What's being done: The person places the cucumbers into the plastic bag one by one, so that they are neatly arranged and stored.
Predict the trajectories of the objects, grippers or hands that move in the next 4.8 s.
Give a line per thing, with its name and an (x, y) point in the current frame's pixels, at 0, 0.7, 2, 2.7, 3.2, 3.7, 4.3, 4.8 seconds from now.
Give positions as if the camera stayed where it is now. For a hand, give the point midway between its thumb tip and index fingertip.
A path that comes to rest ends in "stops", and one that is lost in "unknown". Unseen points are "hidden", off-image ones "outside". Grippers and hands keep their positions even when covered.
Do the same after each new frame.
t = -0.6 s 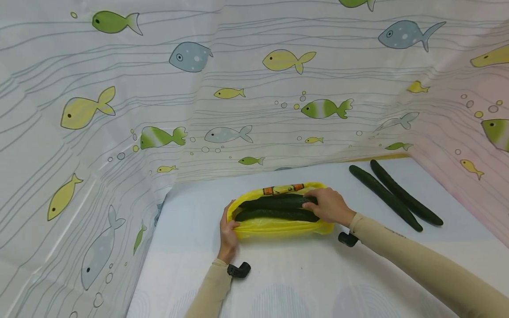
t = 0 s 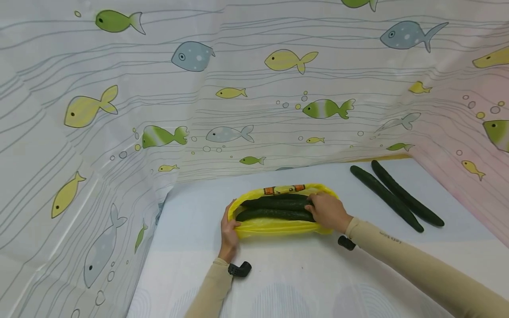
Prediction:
right hand: (303, 206) (302, 213) (299, 214) (312, 202) (365, 193) (403, 207) (403, 217) (399, 210)

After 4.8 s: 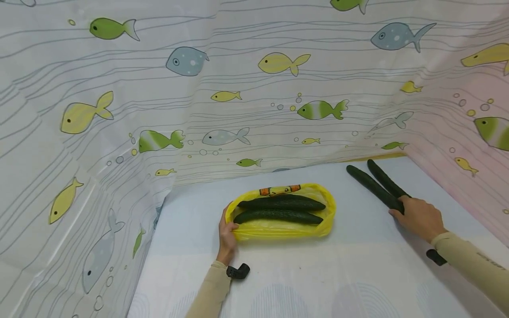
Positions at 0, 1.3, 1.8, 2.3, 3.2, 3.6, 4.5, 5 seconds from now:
dark green cucumber: (383, 194) (381, 183) (380, 179) (375, 176) (348, 174) (331, 179) (306, 194) (285, 206)
right hand: (395, 208) (398, 195) (400, 188) (395, 184) (369, 179) (351, 182) (326, 197) (303, 205)

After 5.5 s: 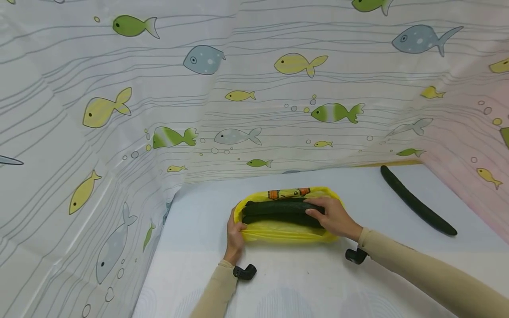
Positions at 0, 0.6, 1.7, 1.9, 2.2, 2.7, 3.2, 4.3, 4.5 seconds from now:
right hand: (302, 208) (299, 214) (297, 214) (306, 210) (327, 206) (372, 207) (426, 209) (437, 223) (438, 222)

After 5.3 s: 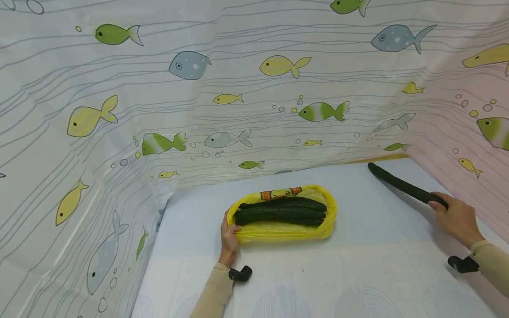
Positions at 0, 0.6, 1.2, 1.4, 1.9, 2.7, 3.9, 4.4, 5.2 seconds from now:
dark green cucumber: (406, 187) (403, 179) (384, 172) (376, 172) (358, 176) (313, 202) (284, 218) (282, 222) (282, 226)
right hand: (432, 198) (433, 186) (416, 176) (406, 175) (388, 178) (339, 197) (304, 213) (306, 221) (307, 226)

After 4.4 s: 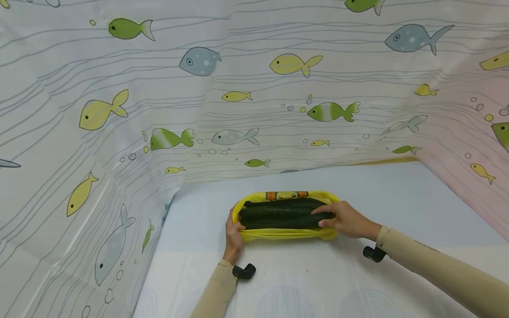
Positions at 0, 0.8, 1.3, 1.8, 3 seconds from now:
right hand: (311, 222) (313, 227) (312, 226) (314, 226) (319, 234)

